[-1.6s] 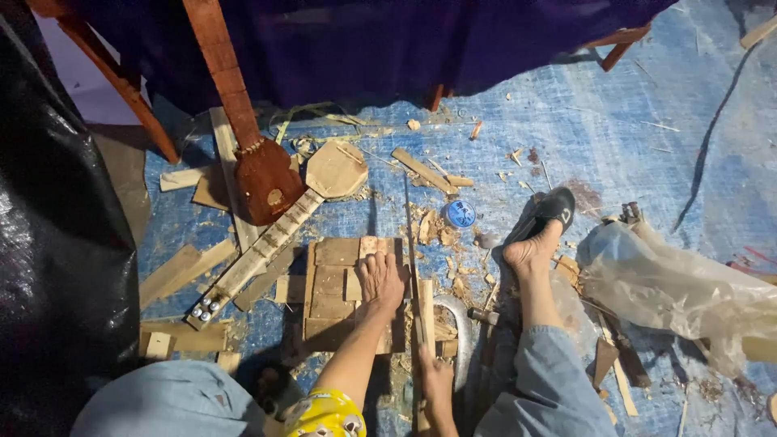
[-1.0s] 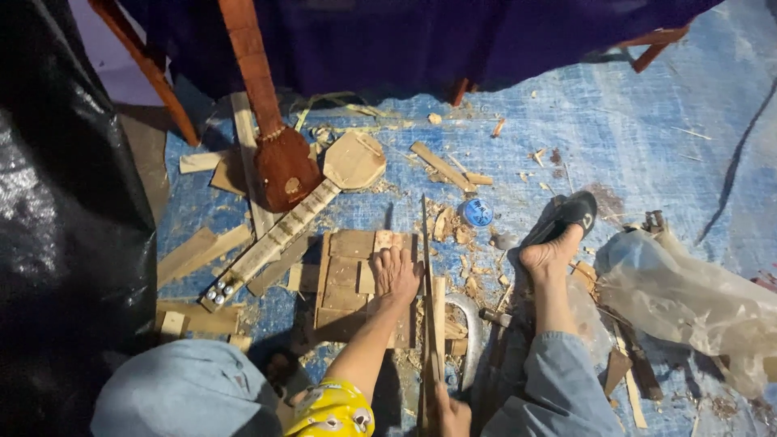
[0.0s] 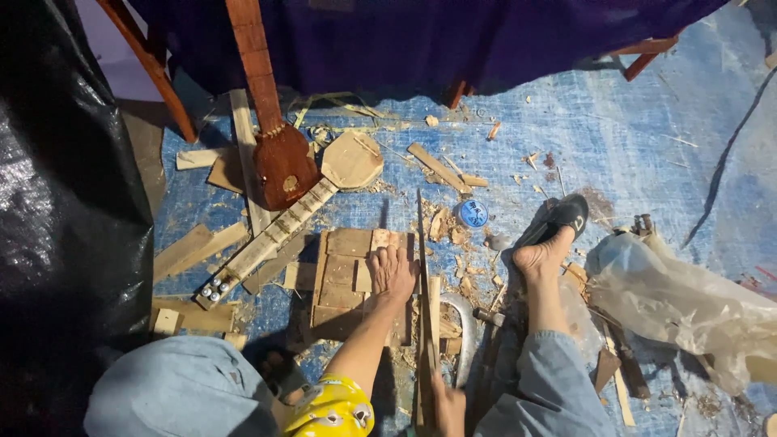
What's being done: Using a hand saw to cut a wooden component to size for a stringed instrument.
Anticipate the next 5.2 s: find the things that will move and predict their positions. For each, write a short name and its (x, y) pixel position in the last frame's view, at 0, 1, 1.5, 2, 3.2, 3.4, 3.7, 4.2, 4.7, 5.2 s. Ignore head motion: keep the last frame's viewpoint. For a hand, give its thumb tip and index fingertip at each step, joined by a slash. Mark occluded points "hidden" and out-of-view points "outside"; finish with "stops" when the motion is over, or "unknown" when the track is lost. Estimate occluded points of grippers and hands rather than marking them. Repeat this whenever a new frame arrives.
hand saw: (425, 303) (423, 300) (425, 316) (425, 308) (424, 276) (427, 319) (424, 278) (423, 293) (424, 295) (424, 305)
right hand: (437, 376)/(428, 397) (432, 368)/(428, 397) (418, 404)/(418, 399) (434, 385)/(424, 395) (434, 338)/(428, 360) (439, 392)/(431, 417) (431, 343)/(425, 368) (430, 358)/(426, 384) (431, 365)/(433, 388) (431, 340)/(427, 367)

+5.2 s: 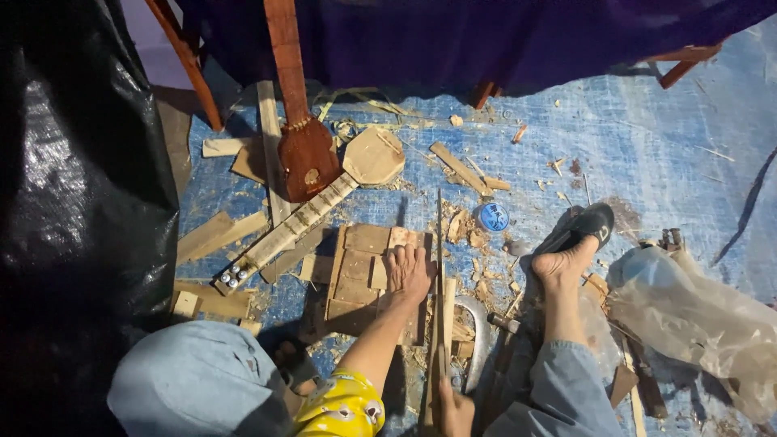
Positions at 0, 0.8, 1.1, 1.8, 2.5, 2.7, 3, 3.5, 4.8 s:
hand saw: (439, 307) (442, 269) (441, 305) (440, 288) (440, 304) (442, 277) (442, 291) (443, 275) (439, 308)
right hand: (444, 343)/(438, 370) (445, 333)/(439, 357) (445, 374)/(448, 410) (441, 356)/(438, 387) (441, 375)/(439, 407) (441, 341)/(442, 374) (441, 361)/(442, 394) (444, 339)/(438, 365) (442, 385)/(439, 416)

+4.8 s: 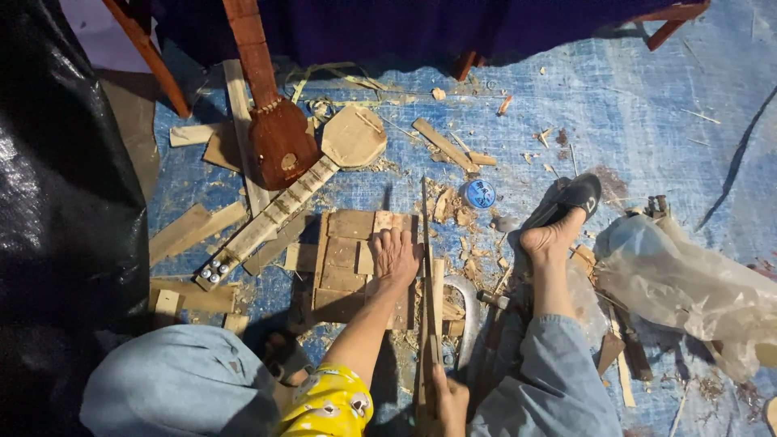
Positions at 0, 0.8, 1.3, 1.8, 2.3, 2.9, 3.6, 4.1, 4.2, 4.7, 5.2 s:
hand saw: (429, 293) (427, 272) (428, 274) (429, 285) (430, 287) (433, 279) (478, 297) (473, 296) (471, 296) (473, 292) (470, 287)
small thin rectangular light wood piece: (392, 260) (392, 258) (393, 257) (394, 256) (393, 256) (397, 247) (390, 270) (402, 262) (400, 262) (401, 263) (399, 243)
left hand: (409, 248)/(405, 241) (406, 248)/(404, 236) (407, 245)/(405, 236) (408, 244)/(407, 237) (420, 242)/(406, 241) (419, 228)/(408, 226) (423, 271)/(406, 244) (414, 285)/(419, 271) (410, 283)/(417, 260) (414, 281)/(410, 245) (413, 278)/(410, 266)
right hand: (436, 369)/(435, 398) (433, 343)/(432, 374) (434, 348)/(434, 382) (437, 359)/(428, 386) (433, 328)/(436, 359) (442, 358)/(435, 385) (472, 354)/(457, 373) (469, 354)/(457, 372) stops

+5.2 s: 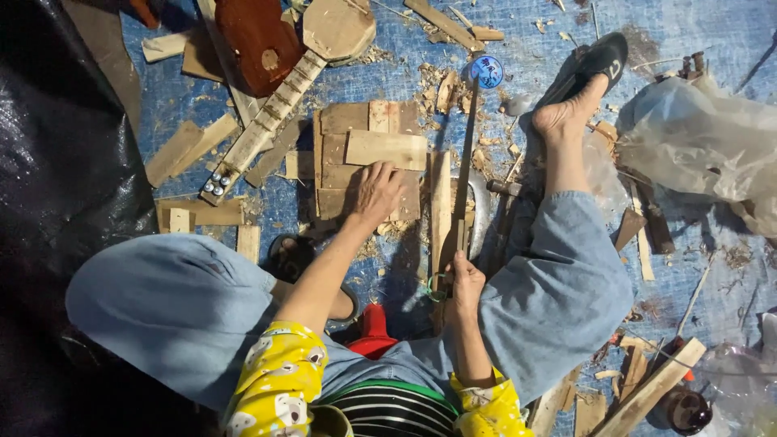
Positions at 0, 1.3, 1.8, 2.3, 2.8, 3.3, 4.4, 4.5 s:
hand saw: (463, 188) (424, 166) (422, 150) (421, 160) (419, 181) (419, 189) (421, 210) (421, 209)
small thin rectangular light wood piece: (386, 151) (386, 169) stops
left hand: (404, 187)/(400, 174) (400, 162)/(401, 149) (404, 157)/(399, 147) (405, 166)/(399, 146) (397, 169)/(395, 154) stops
right hand: (459, 251)/(448, 271) (433, 236)/(426, 258) (435, 221)/(425, 245) (433, 231)/(426, 253) (429, 249)/(424, 271) (431, 259)/(420, 281) (432, 282)/(423, 291) (431, 283)/(421, 291)

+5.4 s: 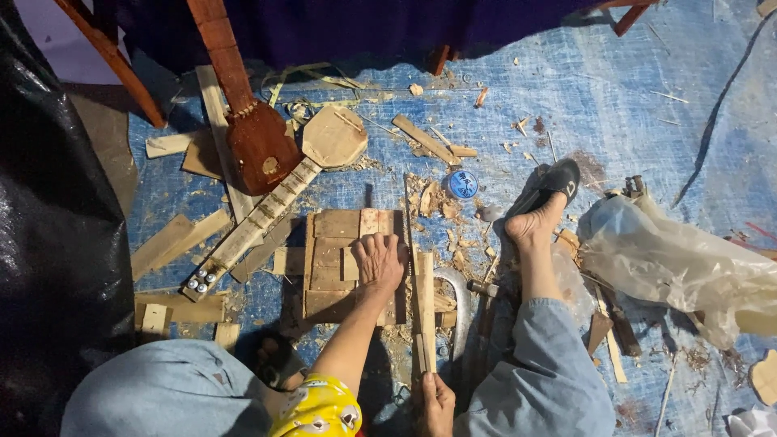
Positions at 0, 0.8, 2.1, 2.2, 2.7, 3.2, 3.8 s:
hand saw: (414, 297) (416, 296) (419, 286) (417, 263) (415, 247) (415, 242) (417, 260)
right hand: (429, 375)/(416, 386) (428, 373)/(419, 381) (433, 359)/(422, 375) (429, 331)/(426, 354) (429, 313)/(422, 333) (429, 306)/(424, 327) (427, 330)/(423, 353)

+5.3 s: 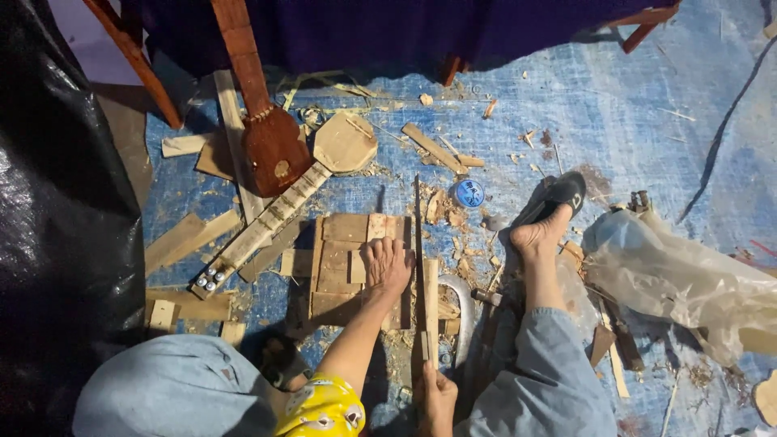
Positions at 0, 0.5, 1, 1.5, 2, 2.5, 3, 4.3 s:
hand saw: (421, 294) (419, 297) (419, 295) (418, 285) (420, 274) (419, 259) (419, 254) (420, 267)
right hand: (430, 365)/(422, 385) (427, 367)/(420, 389) (429, 363)/(419, 386) (427, 353)/(422, 381) (428, 339)/(425, 365) (428, 322)/(430, 352) (429, 317)/(421, 338) (429, 331)/(428, 358)

